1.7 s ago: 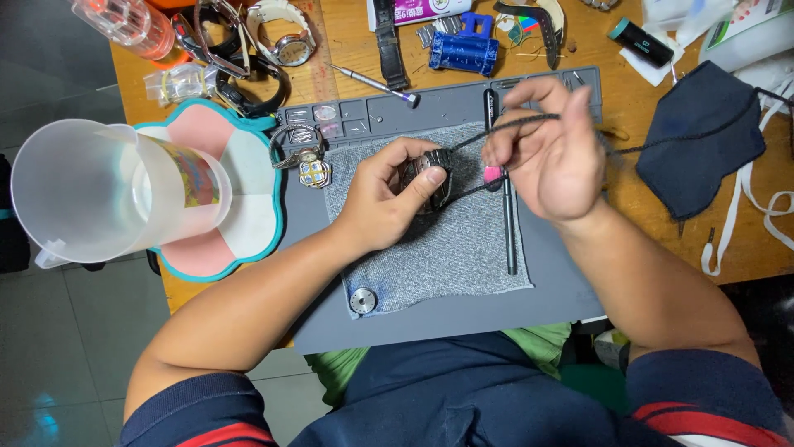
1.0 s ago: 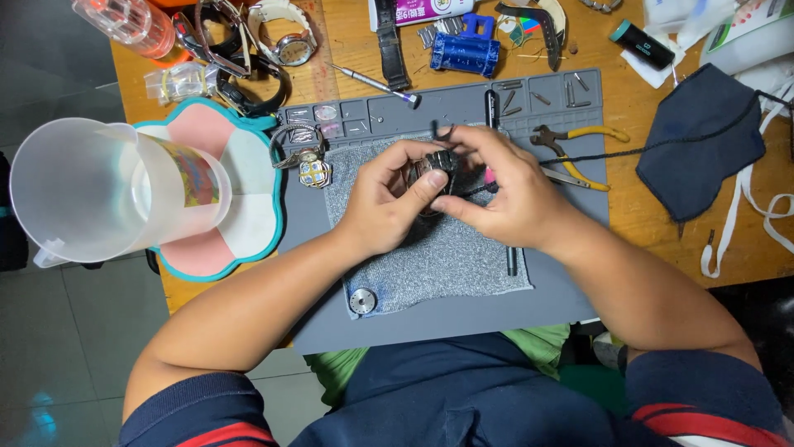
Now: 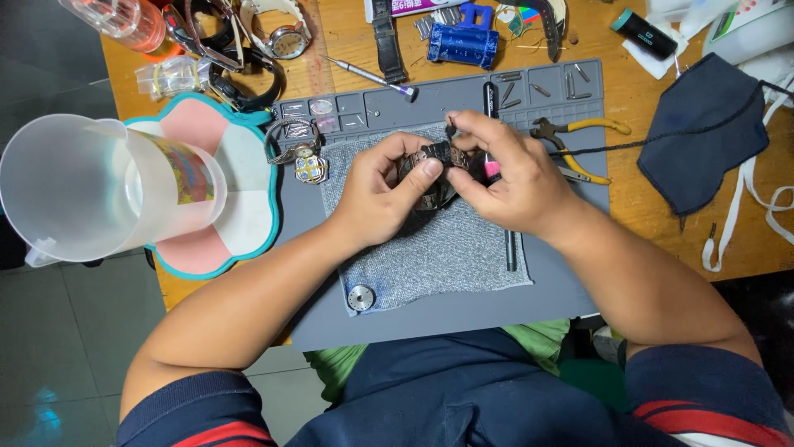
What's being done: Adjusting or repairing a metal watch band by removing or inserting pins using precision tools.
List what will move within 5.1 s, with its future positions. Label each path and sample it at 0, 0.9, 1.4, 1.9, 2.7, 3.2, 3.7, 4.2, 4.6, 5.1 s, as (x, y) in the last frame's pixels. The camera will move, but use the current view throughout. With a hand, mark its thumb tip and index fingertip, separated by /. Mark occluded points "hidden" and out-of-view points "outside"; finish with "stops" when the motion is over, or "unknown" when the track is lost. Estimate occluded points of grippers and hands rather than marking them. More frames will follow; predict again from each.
metal link-band wristwatch: (437, 174) (414, 165) (421, 176) (444, 168) (445, 171) (438, 176) (432, 173) (440, 169) (434, 174) (441, 182)
black cord: (583, 150) (483, 154) (475, 175) (472, 96) (473, 103) (475, 136) (495, 112) (509, 86) (512, 88) (504, 152)
left hand: (437, 160)/(439, 153) (421, 144)/(422, 134) (425, 153)/(426, 148) (449, 172)/(446, 154) (447, 176)/(444, 151) (449, 181)/(445, 155) (434, 167)/(434, 145) (443, 173)/(443, 148) (445, 172)/(444, 150) (449, 184)/(453, 159)
right hand: (452, 168)/(454, 118) (534, 138)/(525, 146) (497, 115)/(570, 22) (471, 158)/(449, 137) (467, 158)/(456, 143) (479, 151)/(474, 151) (559, 56)/(555, 9) (461, 165)/(443, 138) (456, 160)/(442, 161) (535, 133)/(533, 163)

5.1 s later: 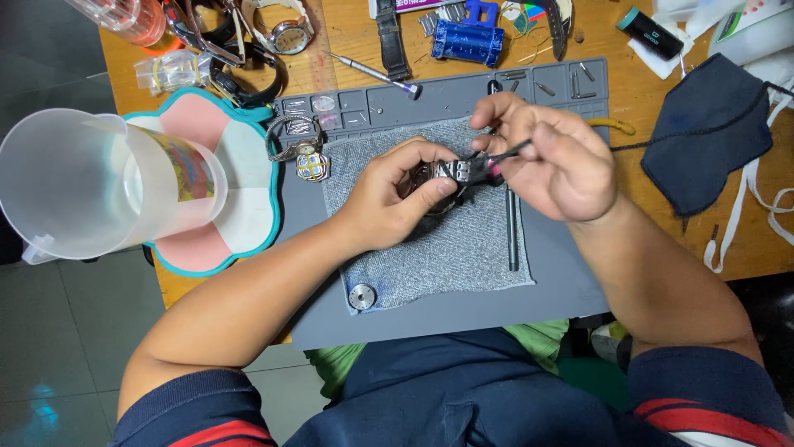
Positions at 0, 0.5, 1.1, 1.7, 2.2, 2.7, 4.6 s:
metal link-band wristwatch: (444, 181) (432, 175) (436, 178) (438, 181) (439, 183) (439, 183) (432, 165)
black cord: (509, 151) (556, 99) (501, 83) (506, 86) (504, 133) hidden (591, 175)
left hand: (452, 183)/(457, 158) (434, 156)/(440, 143) (441, 162)/(447, 140) (440, 170)/(448, 142) (447, 177)/(455, 156) (438, 163)/(446, 146) (422, 146)/(420, 113)
right hand: (541, 132)/(538, 162) (785, 12)/(733, 12) (453, 165)/(447, 122) (461, 155)/(453, 155) (564, 110)/(565, 76) unknown

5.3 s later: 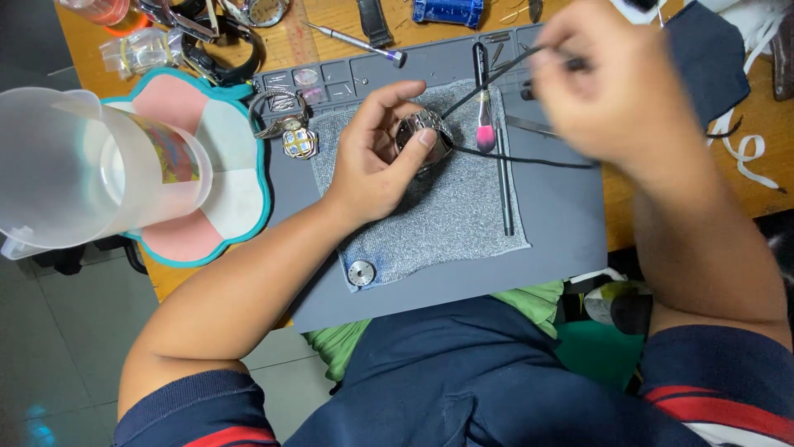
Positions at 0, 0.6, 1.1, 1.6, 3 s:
metal link-band wristwatch: (424, 140) (441, 136) (438, 141) (445, 124) (443, 104)
black cord: (496, 77) (620, 103) (738, 127) hidden hidden
left hand: (428, 135)/(418, 88) (434, 125)/(424, 85) (415, 109)/(419, 75) (410, 100)/(425, 77) (414, 93)/(424, 94)

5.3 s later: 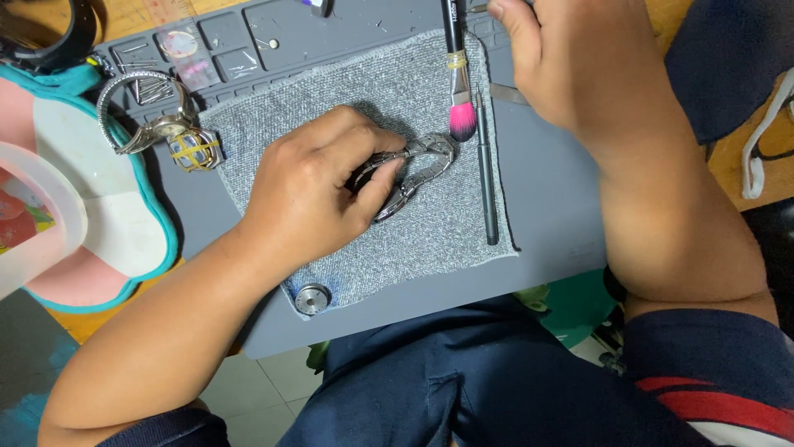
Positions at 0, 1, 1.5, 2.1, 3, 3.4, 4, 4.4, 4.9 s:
metal link-band wristwatch: (409, 174) (400, 175) (385, 177) stops
left hand: (396, 160)/(399, 146) (393, 155)/(395, 140) (382, 155)/(387, 138) (383, 149)/(379, 136) (381, 147)/(388, 132) (381, 147)/(387, 128) (382, 148)/(388, 130) stops

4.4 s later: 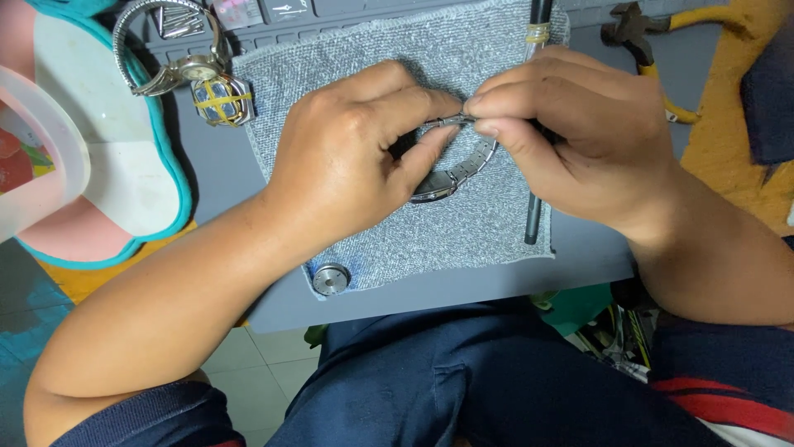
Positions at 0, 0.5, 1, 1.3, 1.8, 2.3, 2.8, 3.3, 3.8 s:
left hand: (451, 125)/(462, 105) (450, 125)/(464, 109) (454, 126)/(463, 108) (462, 133)/(464, 107) (464, 129)/(462, 115) (468, 130)/(458, 124) (465, 127)/(464, 127) (459, 129)/(459, 126) (450, 121)/(440, 123)
right hand: (488, 120)/(474, 118) (485, 113)/(475, 120) (477, 122)/(462, 112) (461, 123)/(465, 110) (459, 120)/(454, 108) (480, 130)/(463, 92) (467, 109)/(463, 112) (474, 102)/(468, 109) (492, 93)/(471, 95)

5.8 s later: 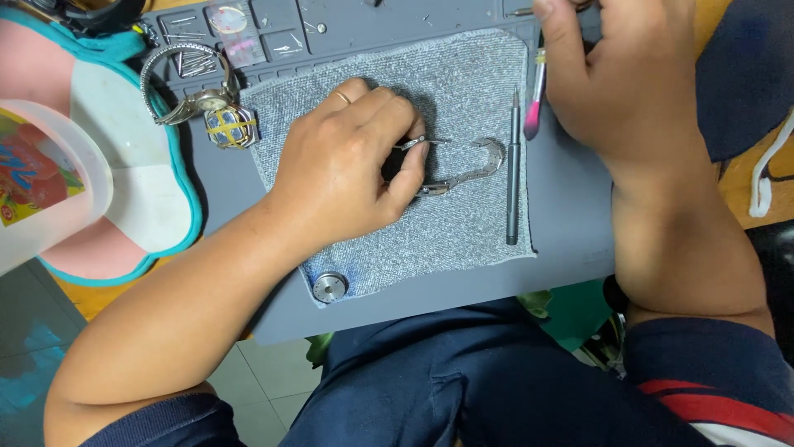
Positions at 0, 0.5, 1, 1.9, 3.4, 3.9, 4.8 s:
metal link-band wristwatch: (449, 166) (446, 167) (445, 167) (425, 167) (421, 165) (416, 165) (426, 160)
left hand: (414, 146)/(404, 141) (414, 145)/(402, 141) (414, 146)/(406, 141) (418, 141)/(409, 137) (413, 137)/(398, 143) (408, 137)/(403, 136) (413, 127)/(409, 123)

